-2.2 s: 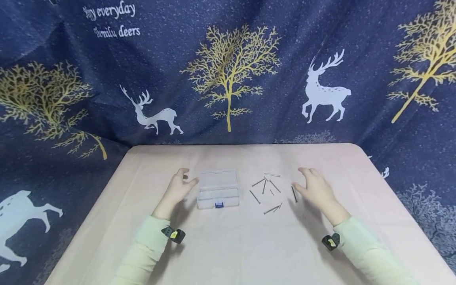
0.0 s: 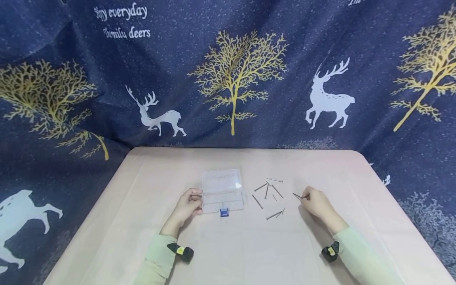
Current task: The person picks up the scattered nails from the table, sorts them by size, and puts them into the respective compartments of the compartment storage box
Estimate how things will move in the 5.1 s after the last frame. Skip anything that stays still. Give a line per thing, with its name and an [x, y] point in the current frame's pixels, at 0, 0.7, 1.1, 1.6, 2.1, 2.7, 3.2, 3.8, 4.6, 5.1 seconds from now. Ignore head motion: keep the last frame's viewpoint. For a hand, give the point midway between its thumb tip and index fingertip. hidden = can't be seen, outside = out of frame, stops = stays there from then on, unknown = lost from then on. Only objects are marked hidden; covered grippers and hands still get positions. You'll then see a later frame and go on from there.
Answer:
long metal nail: [299, 196] [299, 194] [288, 190] [272, 186] [252, 184] [232, 186] [228, 187] [226, 195] stops
right hand: [304, 200] [308, 194] [297, 191] [280, 186] [260, 183] [240, 185] [234, 186] [239, 189] [275, 188] [280, 194]

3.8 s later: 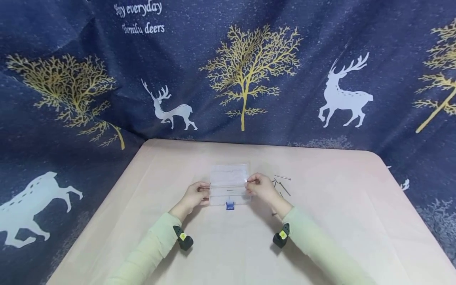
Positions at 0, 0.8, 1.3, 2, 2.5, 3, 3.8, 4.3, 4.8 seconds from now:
long metal nail: [284, 188] [284, 188] [284, 188] [283, 188] [287, 189] [292, 188] [293, 186] [278, 179] [264, 174]
right hand: [246, 185] [283, 186] [288, 192] [290, 194] [291, 194] [298, 193] [296, 186] [284, 178] [271, 173]

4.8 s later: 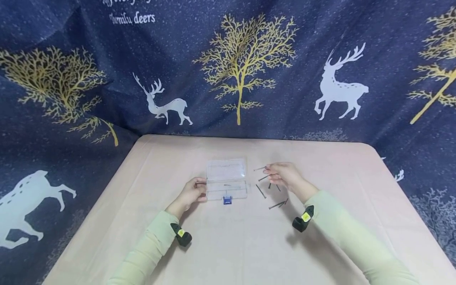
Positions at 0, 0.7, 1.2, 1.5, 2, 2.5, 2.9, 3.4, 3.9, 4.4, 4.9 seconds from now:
long metal nail: [260, 169] [242, 172] [234, 177] [235, 181] stops
right hand: [267, 168] [248, 171] [239, 176] [237, 178] [239, 178] [251, 172] [260, 183] [265, 198] [265, 198] [267, 198] [272, 193]

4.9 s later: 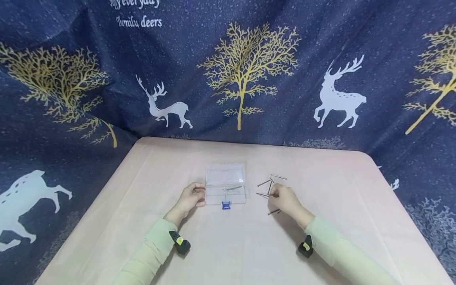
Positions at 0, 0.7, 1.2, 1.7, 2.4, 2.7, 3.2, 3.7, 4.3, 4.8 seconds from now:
long metal nail: [263, 195] [267, 196] [271, 200] [269, 193] [258, 183] [250, 182] [239, 183] [233, 185] stops
right hand: [271, 198] [276, 195] [278, 194] [279, 187] [267, 178] [259, 178] [247, 179] [238, 180] [239, 182] [251, 190]

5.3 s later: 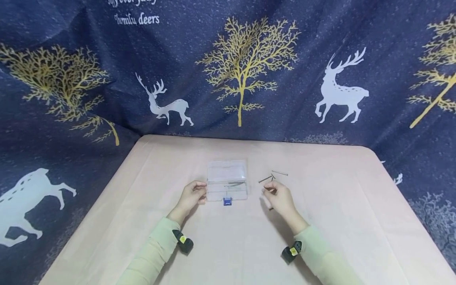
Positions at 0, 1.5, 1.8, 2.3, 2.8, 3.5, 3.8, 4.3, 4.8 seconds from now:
long metal nail: [271, 209] [274, 208] [274, 209] [273, 209] [269, 206] [262, 205] [258, 201] [245, 187] [239, 181]
right hand: [263, 190] [272, 210] [275, 213] [273, 212] [268, 209] [259, 204] [255, 200] [243, 186] [236, 179]

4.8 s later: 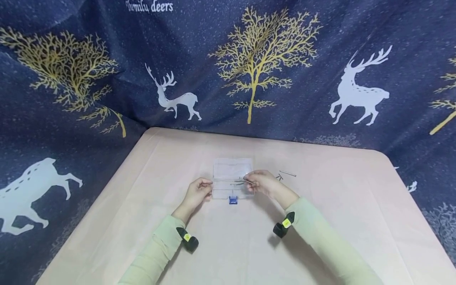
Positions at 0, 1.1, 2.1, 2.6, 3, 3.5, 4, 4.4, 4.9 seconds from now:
long metal nail: [247, 180] [239, 175] [242, 182] stops
right hand: [244, 179] [238, 173] [252, 167] [275, 165] [288, 172] [291, 174] [292, 177] [292, 176] [292, 171]

